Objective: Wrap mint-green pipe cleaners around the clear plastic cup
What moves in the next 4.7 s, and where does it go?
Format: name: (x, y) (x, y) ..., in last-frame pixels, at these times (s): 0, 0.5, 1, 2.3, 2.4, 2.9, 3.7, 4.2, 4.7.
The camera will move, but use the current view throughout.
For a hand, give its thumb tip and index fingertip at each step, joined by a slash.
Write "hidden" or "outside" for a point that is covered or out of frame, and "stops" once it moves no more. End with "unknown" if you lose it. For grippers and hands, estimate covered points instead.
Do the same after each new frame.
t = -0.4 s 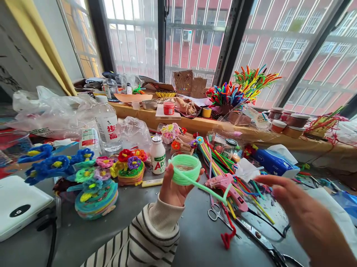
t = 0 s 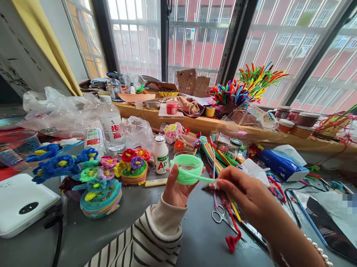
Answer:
clear plastic cup wrapped in green: (187, 168) (195, 174) (199, 178) (205, 192) (204, 193) (204, 191) (205, 195) (208, 193) (205, 186)
mint-green pipe cleaner: (204, 179) (211, 180) (214, 183) (222, 194) (221, 194) (220, 189) (209, 170) (201, 164) (198, 156)
left hand: (178, 164)/(190, 161) (183, 166)/(198, 165) (183, 169)/(206, 170) (187, 171)/(224, 189) (186, 171)/(224, 188) (187, 170)/(222, 187) (188, 173)/(220, 190) (205, 188)/(218, 182) (219, 198)/(203, 174)
right hand: (215, 180)/(218, 190) (224, 174)/(226, 181) (224, 179)/(227, 184) (227, 191)/(219, 186) (227, 190)/(220, 188) (227, 185)/(218, 183) (224, 189)/(222, 172) (223, 182)/(215, 181) (218, 179)/(209, 160)

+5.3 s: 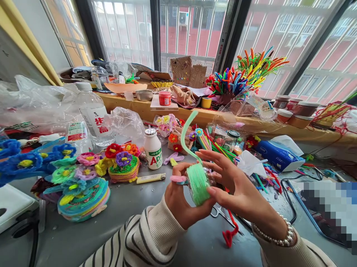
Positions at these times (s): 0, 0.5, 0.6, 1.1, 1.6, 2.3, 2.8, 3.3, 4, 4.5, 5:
mint-green pipe cleaner: (191, 152) (189, 155) (188, 156) (186, 155) (181, 149) stops
left hand: (211, 197)/(200, 171) (212, 197)/(203, 172) (212, 198)/(203, 173) (213, 196)/(196, 169) (209, 189)/(192, 165) (209, 189)/(193, 167) (208, 190)/(196, 170) (208, 189)/(190, 165) (209, 191)/(192, 167) (208, 191)/(197, 175) (208, 192)/(195, 172)
right hand: (206, 190)/(202, 155) (208, 192)/(201, 157) (209, 192)/(201, 157) (206, 191)/(200, 158) (203, 185)/(202, 190) (204, 184)/(204, 190) (205, 184)/(206, 192) (204, 182)/(200, 187) (203, 182)/(199, 186) (203, 183)/(202, 187) (204, 183)/(202, 188)

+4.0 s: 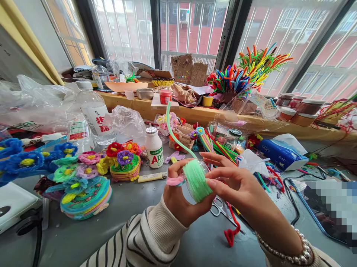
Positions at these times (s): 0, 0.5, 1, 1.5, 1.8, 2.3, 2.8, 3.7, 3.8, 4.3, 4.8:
mint-green pipe cleaner: (183, 148) (183, 148) (184, 148) (183, 149) (183, 149) (184, 150) (184, 151) (185, 152) (186, 152) (208, 184) (213, 189)
left hand: (211, 190)/(194, 166) (210, 190)/(199, 174) (210, 190)/(197, 171) (211, 189)/(195, 168) (211, 189)/(194, 167) (210, 190)/(194, 167) (210, 190)/(194, 168) (210, 189)/(193, 165) (210, 189)/(192, 166) (178, 160)/(199, 165) (181, 163)/(202, 169)
right hand: (205, 181)/(201, 185) (205, 182)/(203, 186) (205, 181)/(203, 187) (206, 182)/(202, 183) (206, 183)/(202, 185) (205, 184)/(203, 186) (205, 183)/(202, 187) (205, 183)/(203, 186) (205, 180)/(202, 185) (209, 193)/(202, 180) (214, 202)/(208, 190)

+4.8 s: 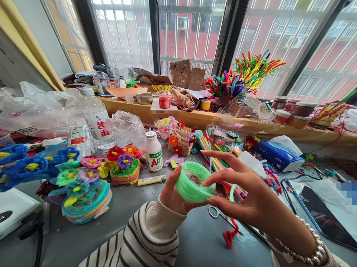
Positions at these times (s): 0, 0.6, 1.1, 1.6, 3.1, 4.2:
mint-green pipe cleaner: (210, 191) (215, 185) (213, 186) (212, 187) (211, 192) (207, 189)
left hand: (180, 166)/(199, 171) (182, 168)/(202, 170) (198, 185)/(208, 174) (198, 185)/(205, 176) (191, 180)/(209, 181) (201, 180)/(205, 171)
right hand: (210, 202)/(205, 191) (211, 189)/(208, 189) (212, 190)/(210, 188) (209, 193)/(207, 192) (214, 199)/(212, 194) (205, 193)/(205, 190)

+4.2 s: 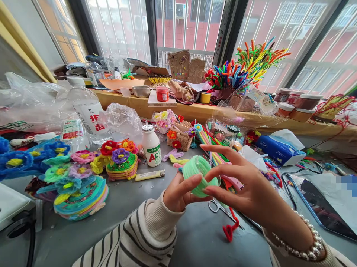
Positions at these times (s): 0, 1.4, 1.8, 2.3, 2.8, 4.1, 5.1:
clear plastic cup wrapped in green: (200, 176) (198, 174) (198, 177) (195, 168) (193, 168) (197, 174) (194, 171)
mint-green pipe cleaner: (208, 185) (209, 183) (208, 184) (203, 174) (202, 170) (207, 174) (206, 172)
left hand: (201, 175)/(205, 165) (197, 168)/(207, 168) (192, 165)/(212, 173) (209, 181)/(206, 173) (209, 181)/(202, 169) (208, 189)/(190, 159) (205, 182)/(184, 154)
right hand: (206, 188)/(205, 185) (211, 187)/(209, 187) (211, 186)/(211, 192) (210, 180)/(209, 184) (209, 187)/(209, 185) (211, 177)/(209, 193) (212, 174)/(204, 183)

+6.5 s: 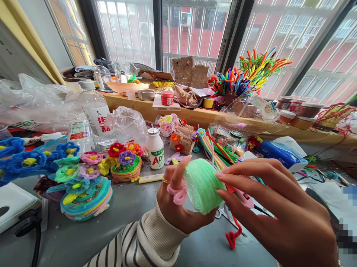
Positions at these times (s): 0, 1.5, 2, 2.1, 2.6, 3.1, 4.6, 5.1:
clear plastic cup wrapped in green: (204, 185) (209, 194) (187, 170) (187, 170) (193, 171) (200, 177) (202, 178) (206, 181)
mint-green pipe cleaner: (215, 183) (218, 190) (213, 186) (213, 190) (207, 183) (216, 195) (219, 195) (215, 180)
left hand: (212, 198)/(192, 161) (212, 206)/(195, 165) (199, 179)/(191, 170) (199, 179)/(193, 174) (207, 175)/(206, 176) (215, 188)/(203, 175) (215, 192)/(200, 181) (214, 197)/(196, 162)
right hand: (226, 190)/(223, 184) (218, 193)/(227, 211) (208, 194)/(202, 182) (206, 195)/(201, 182) (207, 186)/(206, 188) (212, 184)/(212, 197) (214, 185)/(207, 190) (215, 183)/(214, 192)

